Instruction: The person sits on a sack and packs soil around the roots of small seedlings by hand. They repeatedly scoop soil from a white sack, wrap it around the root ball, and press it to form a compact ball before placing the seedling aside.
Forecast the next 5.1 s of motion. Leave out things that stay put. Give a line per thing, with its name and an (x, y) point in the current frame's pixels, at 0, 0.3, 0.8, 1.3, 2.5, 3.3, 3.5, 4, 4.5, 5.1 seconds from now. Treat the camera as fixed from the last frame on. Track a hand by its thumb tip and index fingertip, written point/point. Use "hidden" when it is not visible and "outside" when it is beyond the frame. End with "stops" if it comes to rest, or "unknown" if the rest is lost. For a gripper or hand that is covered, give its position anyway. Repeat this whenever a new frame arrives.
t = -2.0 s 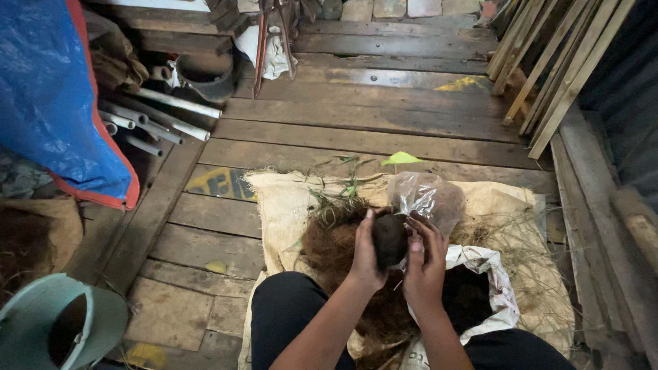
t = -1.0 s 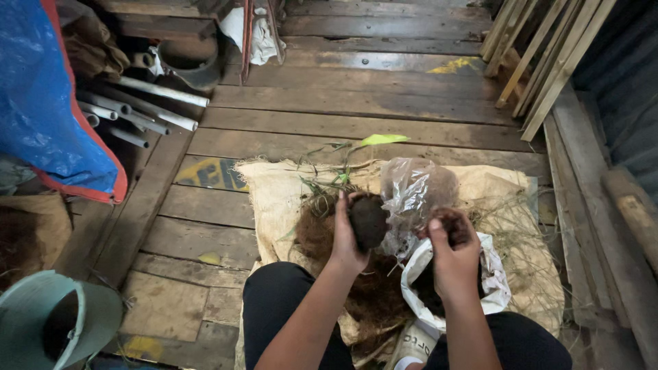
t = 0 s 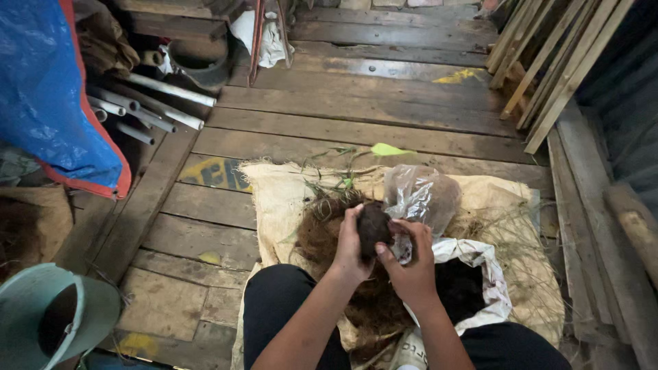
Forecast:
green-leafed seedling with dark soil ball: (373, 227) (372, 221) (379, 218) (385, 220) (387, 219) (372, 215) stops
left hand: (357, 206)/(376, 210) (352, 204)/(373, 203) (364, 205)/(378, 200) (361, 206)/(381, 204) (374, 214)/(381, 200) (363, 205)/(362, 193) (364, 207)/(363, 194) (357, 200)/(361, 192) (340, 203)/(356, 189) (358, 206)/(357, 191)
right hand: (377, 245)/(392, 225) (389, 236)/(394, 225) (378, 248)/(385, 227) (395, 240)/(406, 220) (395, 238)/(406, 220) (384, 242)/(389, 228) (384, 241)/(388, 231) (398, 239)/(398, 231) (378, 248)/(395, 219) (396, 240)/(398, 233)

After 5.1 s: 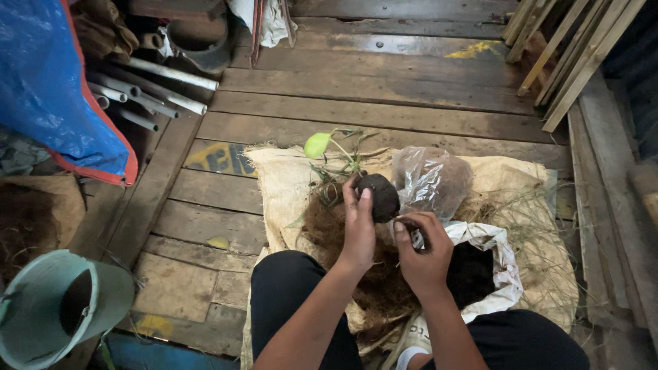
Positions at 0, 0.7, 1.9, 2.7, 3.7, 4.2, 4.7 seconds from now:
left hand: (362, 190)/(362, 175) (369, 193)/(373, 179) (360, 189)/(377, 188) (353, 187)/(368, 186) (363, 186)/(373, 181) (362, 188)/(374, 185) (363, 187)/(376, 187)
right hand: (401, 225)/(404, 218) (408, 224)/(411, 220) (401, 225)/(404, 218) (386, 231)/(386, 207) (382, 239)/(389, 219) (384, 245)/(387, 221) (385, 244)/(391, 219)

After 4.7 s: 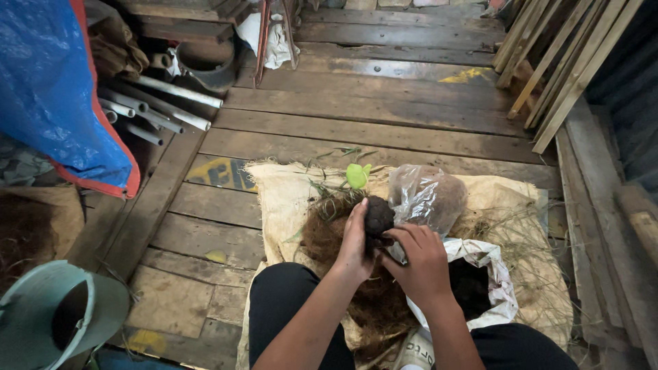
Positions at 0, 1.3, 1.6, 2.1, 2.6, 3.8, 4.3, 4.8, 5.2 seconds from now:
green-leafed seedling with dark soil ball: (377, 217) (379, 217) (380, 218) (385, 222) (376, 224) (399, 235) (403, 241) (399, 243) (398, 244)
left hand: (363, 201)/(375, 201) (362, 202)/(374, 197) (362, 203)/(374, 198) (366, 207)/(383, 205) (356, 206)/(384, 208) (397, 230)/(402, 215) (391, 221)/(402, 216) (381, 220)/(401, 219) (378, 218)/(390, 222)
right hand: (383, 256)/(390, 232) (383, 259)/(389, 236) (381, 250)/(399, 231) (387, 244)/(427, 213) (385, 243)/(393, 226) (439, 230)/(434, 192) (446, 249)/(437, 201) (461, 240)/(442, 198) (468, 240)/(446, 209)

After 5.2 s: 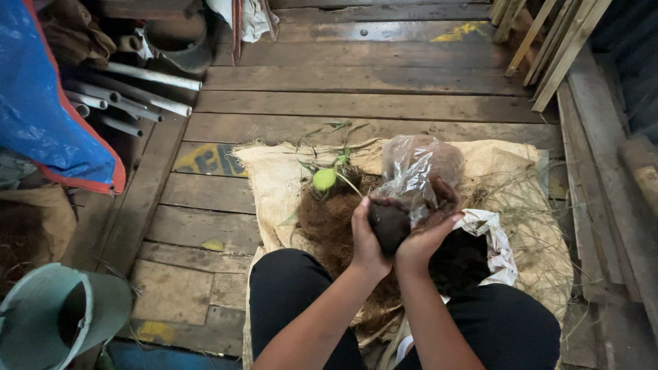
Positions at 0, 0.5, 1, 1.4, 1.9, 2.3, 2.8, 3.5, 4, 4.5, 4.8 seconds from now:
green-leafed seedling with dark soil ball: (389, 224) (395, 222) (394, 227) (411, 220) (406, 220) (399, 216) (400, 213) (388, 198) (390, 215) (371, 222) (376, 228)
left hand: (367, 199)/(380, 202) (380, 190)/(386, 192) (374, 199)/(391, 203) (395, 204)/(399, 202) (387, 197)/(396, 199) (378, 189)/(389, 192) (388, 194)/(381, 189) (353, 187)/(357, 171) (353, 199)/(360, 179) (319, 195)/(356, 173) (329, 193)/(371, 173)
right hand: (461, 215)/(438, 184) (465, 218)/(447, 181) (436, 210)/(421, 184) (479, 200)/(447, 175) (472, 194)/(438, 178) (459, 196)/(432, 173) (435, 180)/(403, 172) (392, 186)/(393, 175) (400, 189)/(394, 189) (397, 198)/(382, 197) (398, 204)/(389, 200)

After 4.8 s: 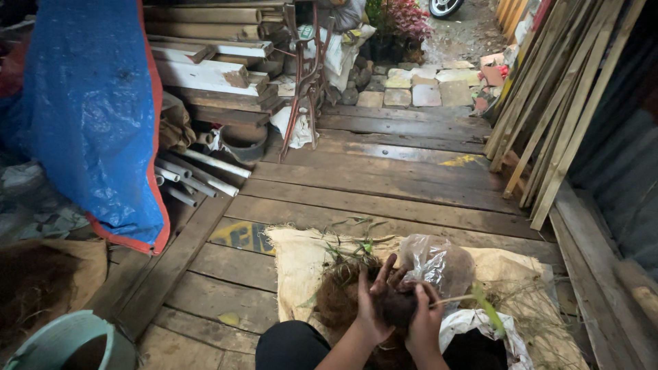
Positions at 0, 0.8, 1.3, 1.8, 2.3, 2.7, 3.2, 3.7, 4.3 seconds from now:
green-leafed seedling with dark soil ball: (399, 306) (392, 314) (392, 308) (386, 313) (390, 298) (386, 301) (376, 304) (399, 292) (396, 293)
left hand: (361, 267)/(396, 255) (363, 266)/(401, 257) (348, 271)/(386, 261) (329, 276)/(360, 263) (346, 267)/(374, 260) (350, 272)/(383, 260) (343, 264)/(377, 249) (346, 254)/(368, 244) (385, 288)/(389, 274)
right hand: (419, 286)/(411, 282) (402, 311)/(400, 285) (393, 302)/(390, 285) (369, 304)/(381, 300) (385, 293)/(395, 282) (375, 311)/(386, 283) (364, 327)/(393, 275) (387, 293)/(399, 268) (395, 290)/(407, 262)

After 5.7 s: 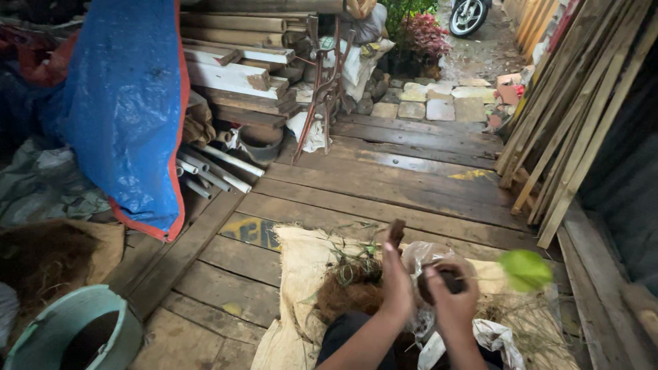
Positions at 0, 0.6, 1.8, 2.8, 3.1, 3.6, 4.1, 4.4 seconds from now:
green-leafed seedling with dark soil ball: (442, 284) (437, 282) (433, 291) (438, 287) (466, 283) (435, 280) (435, 285) (441, 287)
left hand: (385, 241)/(394, 226) (444, 256)/(447, 258) (402, 250)/(416, 234) (389, 250)/(414, 236) (436, 264)/(445, 259) (438, 262)/(432, 261) (437, 271)/(424, 263) (445, 273)/(434, 263)
right hand: (430, 270)/(436, 268) (499, 283)/(480, 254) (460, 272)/(441, 253) (428, 277)/(428, 271) (491, 262)/(476, 256) (498, 273)/(471, 255) (495, 269)/(474, 257) (498, 270)/(476, 258)

